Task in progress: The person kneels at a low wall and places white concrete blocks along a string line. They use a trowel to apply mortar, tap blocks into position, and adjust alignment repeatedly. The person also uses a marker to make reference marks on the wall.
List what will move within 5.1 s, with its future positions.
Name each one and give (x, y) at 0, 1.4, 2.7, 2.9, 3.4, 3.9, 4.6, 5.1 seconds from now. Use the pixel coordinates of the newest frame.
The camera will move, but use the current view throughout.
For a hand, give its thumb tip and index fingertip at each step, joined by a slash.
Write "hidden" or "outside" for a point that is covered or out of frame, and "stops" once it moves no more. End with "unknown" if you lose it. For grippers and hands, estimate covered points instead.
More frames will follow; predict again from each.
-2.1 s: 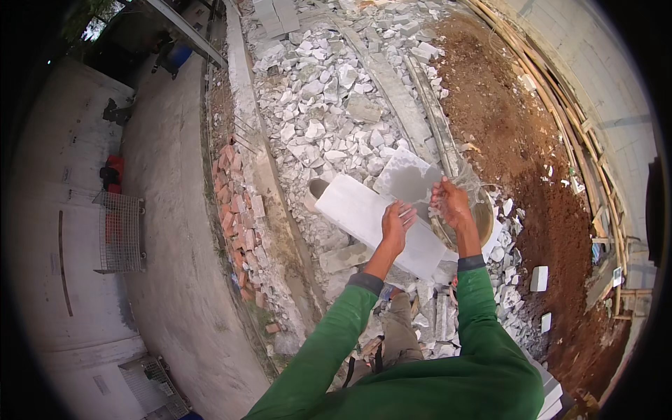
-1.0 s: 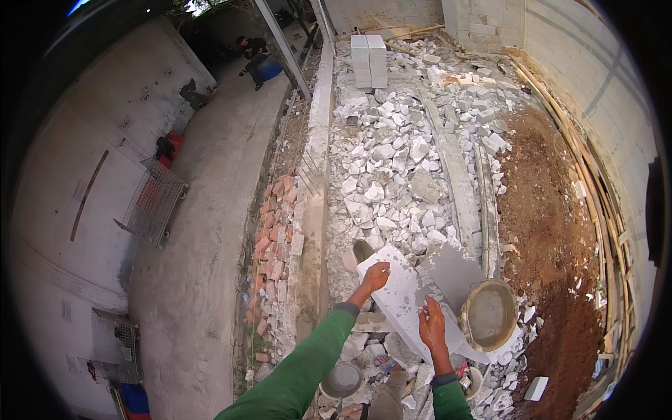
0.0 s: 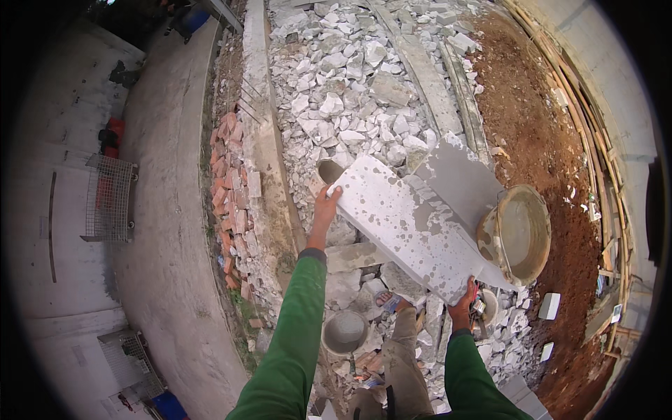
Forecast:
white concrete block with wet patches: (404, 229) (421, 248) (414, 251) (411, 240) (426, 231) (421, 235) (382, 324) outside
left hand: (340, 187)/(335, 186) (386, 178)/(354, 177) (428, 233)/(422, 208) (416, 219)/(410, 203) (448, 290)/(465, 260) (379, 229)/(408, 198) (349, 317)/(352, 295) (349, 419)/(325, 406)
right hand: (473, 277)/(463, 269) (494, 283)/(482, 285) (460, 208)/(448, 214) (438, 214)/(430, 209) (459, 299)/(480, 279) (431, 281)/(458, 237) (425, 314)/(418, 283) (384, 370)/(345, 368)

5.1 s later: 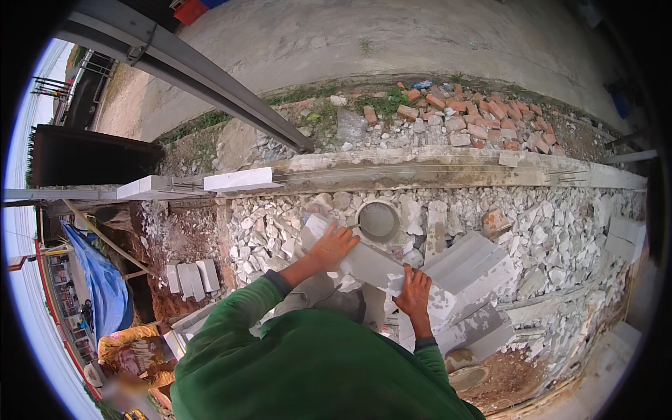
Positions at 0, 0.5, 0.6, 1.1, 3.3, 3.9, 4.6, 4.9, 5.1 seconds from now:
white concrete block with wet patches: (373, 267) (293, 244) (280, 238) (250, 222) (324, 182) (326, 181) (337, 184) stops
left hand: (337, 260)/(357, 238) (255, 245)/(267, 215) (243, 241)/(255, 210) (215, 235)/(225, 199) (299, 193)/(302, 173) (299, 192)/(301, 172) (298, 197)/(299, 171) stops
right hand: (397, 295)/(407, 265) (332, 282)/(332, 242) (318, 277)/(316, 238) (285, 258)/(281, 222) (345, 186)/(337, 170) (344, 186)/(336, 170) (341, 125)/(348, 116) (388, 208)/(391, 210) (326, 191)/(328, 196)

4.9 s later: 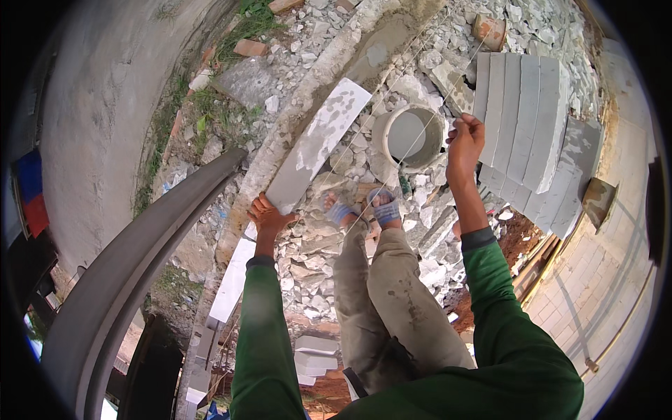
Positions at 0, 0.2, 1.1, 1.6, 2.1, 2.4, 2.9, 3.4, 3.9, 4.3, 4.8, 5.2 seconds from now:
white concrete block with wet patches: (315, 145) (311, 147) (302, 149) (296, 170) (296, 144) (297, 151) (298, 154) (297, 159) (292, 158) (287, 159) (290, 158) (292, 149)
left hand: (296, 217)/(261, 193) (292, 220)/(257, 191) (180, 265)/(184, 231) (283, 256)/(256, 257) (263, 232)/(232, 223) (265, 236)/(233, 225) (265, 237)/(237, 226) (265, 237)/(238, 227) (266, 237)/(237, 227) (266, 234)/(238, 225) (271, 236)/(233, 225) (260, 238)/(233, 226)
right hand: (451, 123)/(452, 120) (326, 181)/(330, 181) (283, 178)/(296, 177) (287, 171)/(295, 175) (340, 124)/(330, 126) (368, 82)/(356, 75) (366, 62)/(355, 55) (367, 61)/(357, 53) (368, 55)/(356, 48) (371, 52)/(360, 44) (368, 56)/(355, 48) (352, 58)/(344, 53)

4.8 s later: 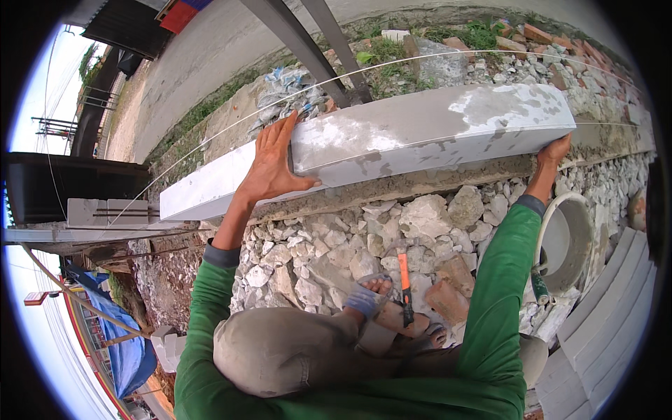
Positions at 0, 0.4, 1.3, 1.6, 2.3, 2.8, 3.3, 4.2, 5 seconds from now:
white concrete block with wet patches: (430, 131) (440, 123) (439, 115) (437, 121) (443, 123) stops
hammer with orange and black handle: (405, 286) (405, 286) (405, 286) (405, 286) (405, 286) (407, 272) (396, 263) (292, 181) (409, 256)
left hand: (313, 184)/(294, 115) (301, 166)/(293, 120) (296, 164)/(292, 119) (302, 159)/(300, 117) (308, 130)/(311, 111) (269, 116)/(272, 112) (269, 123)/(270, 134) (254, 127)/(254, 134) (246, 123)/(244, 121)
right hand: (566, 126)/(557, 111) (550, 117)/(544, 110) (543, 121)/(539, 114) (554, 125)/(545, 116) (440, 188)/(441, 184) (394, 272)/(412, 267) (392, 266)/(404, 268) (309, 189)/(330, 190) (397, 262)/(405, 258)

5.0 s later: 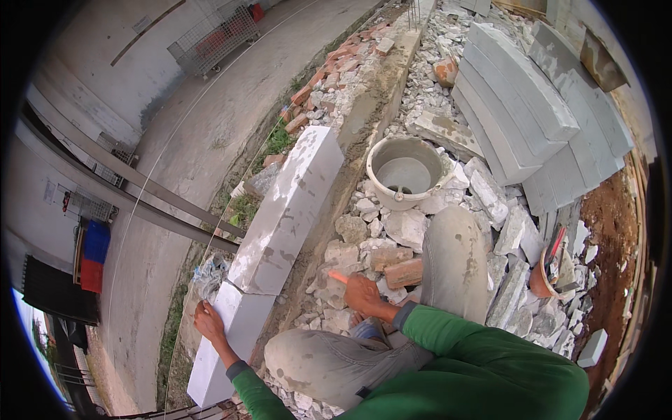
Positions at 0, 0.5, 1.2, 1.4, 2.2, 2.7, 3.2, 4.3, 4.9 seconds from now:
hammer with orange and black handle: (346, 280) (361, 280) (367, 285) stops
mortar-covered trowel: (326, 298) (326, 298) (332, 287) (333, 284) (344, 277) (344, 280) (338, 284) (320, 306) (319, 296)
left hand: (204, 301)/(203, 304) (263, 271)/(246, 262) (287, 279)/(282, 270) (268, 273)/(262, 264) (255, 278)/(252, 274) (248, 284)/(240, 277) (250, 289)/(246, 286) (260, 294)/(228, 273) (257, 292)/(227, 272)
right hand: (348, 292)/(351, 285) (352, 295)/(353, 289) (339, 302)/(339, 295) (339, 302)/(338, 296) (334, 304)/(332, 298) (334, 303)/(332, 299) (336, 303)/(336, 297) (348, 302)/(348, 297) (345, 301)/(346, 297)

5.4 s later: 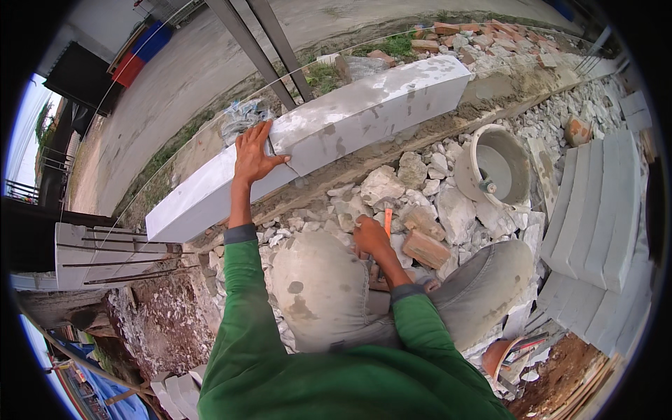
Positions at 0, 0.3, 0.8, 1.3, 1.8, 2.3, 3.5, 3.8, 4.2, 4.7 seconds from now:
right hand: (357, 230)/(358, 223) (357, 230)/(359, 225) (355, 231)/(358, 228) (355, 232)/(358, 228) (361, 233)/(364, 227) (365, 232)/(367, 225) (355, 232)/(356, 230) (352, 230)/(355, 229) (362, 232)/(364, 228) (381, 234)/(389, 227)

